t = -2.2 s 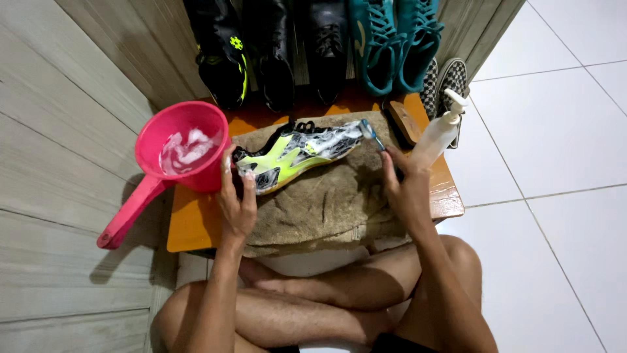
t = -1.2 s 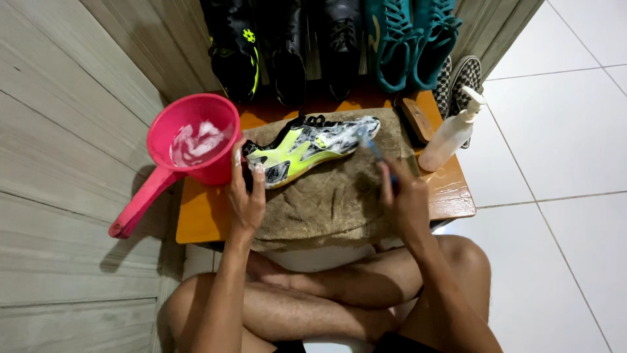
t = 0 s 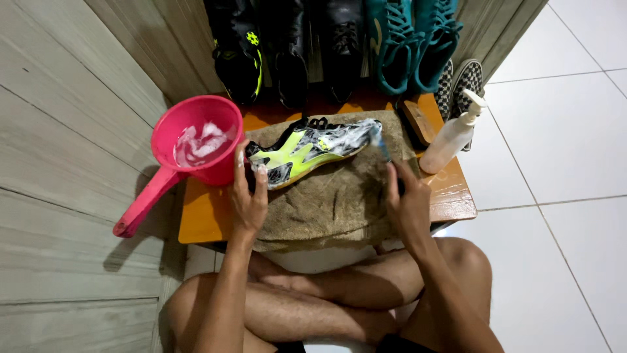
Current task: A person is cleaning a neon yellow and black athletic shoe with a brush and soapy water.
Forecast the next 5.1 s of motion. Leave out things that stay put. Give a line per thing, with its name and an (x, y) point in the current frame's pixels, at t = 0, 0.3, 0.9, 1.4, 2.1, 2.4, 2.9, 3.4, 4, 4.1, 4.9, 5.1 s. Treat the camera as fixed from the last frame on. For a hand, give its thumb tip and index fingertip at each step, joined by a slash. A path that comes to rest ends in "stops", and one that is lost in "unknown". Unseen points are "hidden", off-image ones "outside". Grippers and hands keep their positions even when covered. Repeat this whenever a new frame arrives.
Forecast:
blue toothbrush: (386, 154) (386, 153) (381, 154) (388, 151) (374, 157) (368, 155) (351, 160) (359, 159) (351, 158) (358, 157) (363, 148) (367, 145)
right hand: (388, 165)/(383, 161) (390, 165)/(387, 158) (384, 165)/(381, 160) (389, 166)/(384, 161) (372, 177)/(369, 171) (362, 171)/(362, 168) (356, 175)/(353, 167) (368, 172)/(364, 165) (362, 171)/(360, 167) (357, 173)/(355, 168) (368, 156)/(365, 152) (366, 157)/(366, 151)

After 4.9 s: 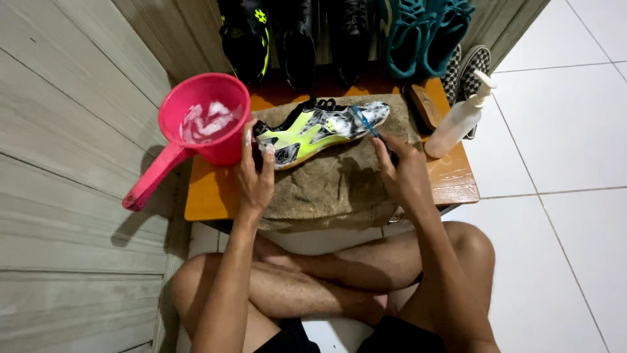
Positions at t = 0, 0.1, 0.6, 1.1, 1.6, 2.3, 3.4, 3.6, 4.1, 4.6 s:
blue toothbrush: (371, 130) (375, 128) (367, 140) (381, 130) (376, 139) (335, 137) (318, 148) (303, 155) (284, 149) (303, 164)
right hand: (377, 138)/(373, 135) (375, 139)/(374, 134) (372, 150)/(371, 143) (378, 145)/(378, 143) (365, 154)/(365, 150) (339, 145)/(336, 140) (317, 167)/(316, 154) (312, 166)/(310, 156) (289, 165)/(290, 155) (310, 181)/(309, 174)

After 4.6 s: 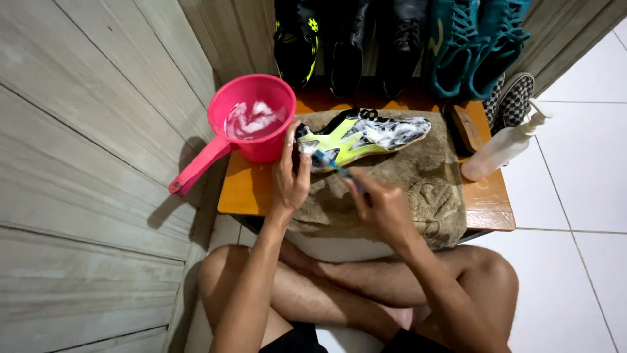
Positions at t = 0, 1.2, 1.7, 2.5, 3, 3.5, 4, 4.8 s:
blue toothbrush: (340, 171) (375, 164) (374, 151) (378, 164) (399, 163) (397, 151) (409, 170) (426, 154)
right hand: (345, 188)/(345, 182) (387, 176)/(380, 168) (379, 165)/(376, 154) (375, 178)/(377, 173) (401, 175)/(397, 171) (395, 162)/(396, 159) (415, 179)/(415, 175) (431, 159)/(427, 157)

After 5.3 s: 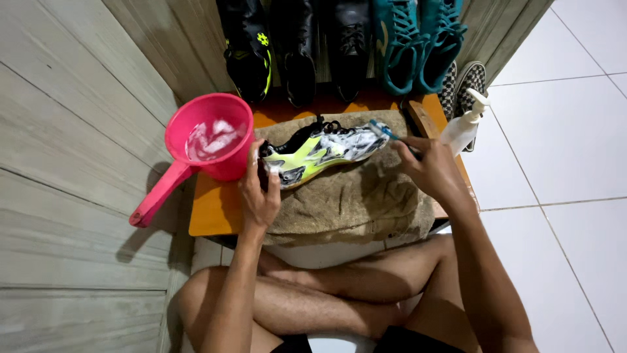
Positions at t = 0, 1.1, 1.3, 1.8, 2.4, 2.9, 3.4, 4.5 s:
blue toothbrush: (395, 138) (359, 161) (355, 161) (322, 165) (315, 179) (301, 178) (283, 158) (307, 200)
left hand: (272, 170)/(260, 138) (271, 164)/(258, 135) (270, 163)/(257, 134) (271, 163)/(256, 134) (269, 162)/(258, 134) (261, 158)/(258, 133) (263, 163)/(262, 138) (287, 173)/(266, 144)
right hand: (396, 143)/(391, 146) (364, 176)/(362, 168) (360, 174)/(359, 170) (327, 172)/(327, 165) (324, 199)/(323, 191) (312, 198)/(307, 189) (293, 174)/(294, 164) (317, 210)/(306, 196)

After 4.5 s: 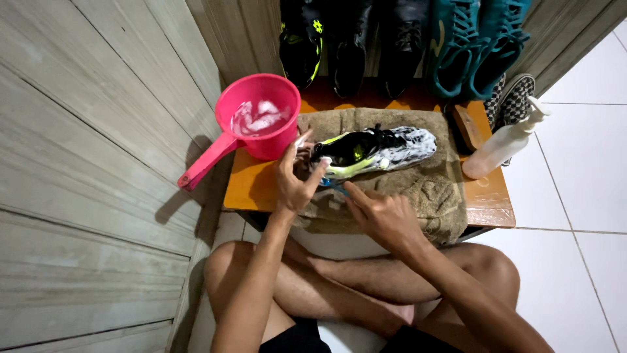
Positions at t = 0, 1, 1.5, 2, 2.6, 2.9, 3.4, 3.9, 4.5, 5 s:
neon yellow and black athletic shoe: (370, 152) (367, 142) (367, 140) (363, 139) (361, 139) (362, 143) stops
blue toothbrush: (342, 190) (369, 167) (367, 161) (364, 165) (392, 151) (411, 152) (412, 152) (400, 156) (439, 154) (426, 159)
left hand: (326, 161)/(309, 130) (310, 145)/(313, 124) (309, 143)/(309, 123) (304, 144)/(308, 126) (302, 145)/(304, 125) (306, 146)/(308, 126) stops
right hand: (350, 202)/(342, 187) (375, 187)/(373, 181) (372, 178)/(370, 167) (370, 183)/(368, 175) (386, 172)/(385, 167) (400, 167)/(400, 160) (411, 165)/(408, 163) (388, 170)/(387, 163) (428, 165)/(429, 160) (415, 173)/(416, 168)

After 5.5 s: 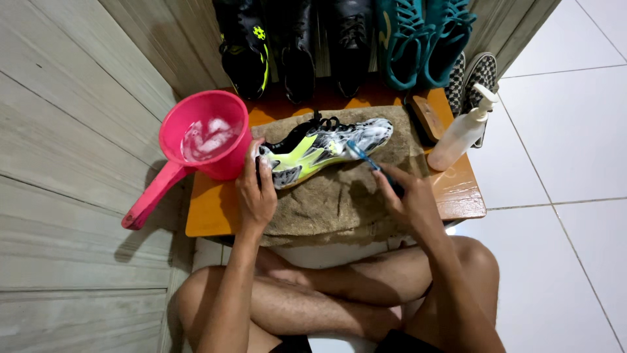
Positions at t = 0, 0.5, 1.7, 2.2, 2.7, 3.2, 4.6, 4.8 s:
blue toothbrush: (372, 165) (363, 169) (401, 149) (377, 156) (386, 147) (387, 154) (367, 156) (387, 146)
right hand: (375, 176)/(374, 176) (368, 175)/(366, 174) (398, 161)/(395, 156) (371, 173)/(373, 169) (385, 157)/(381, 153) (389, 162)/(388, 157) (371, 168)/(373, 169) (378, 157)/(378, 156)

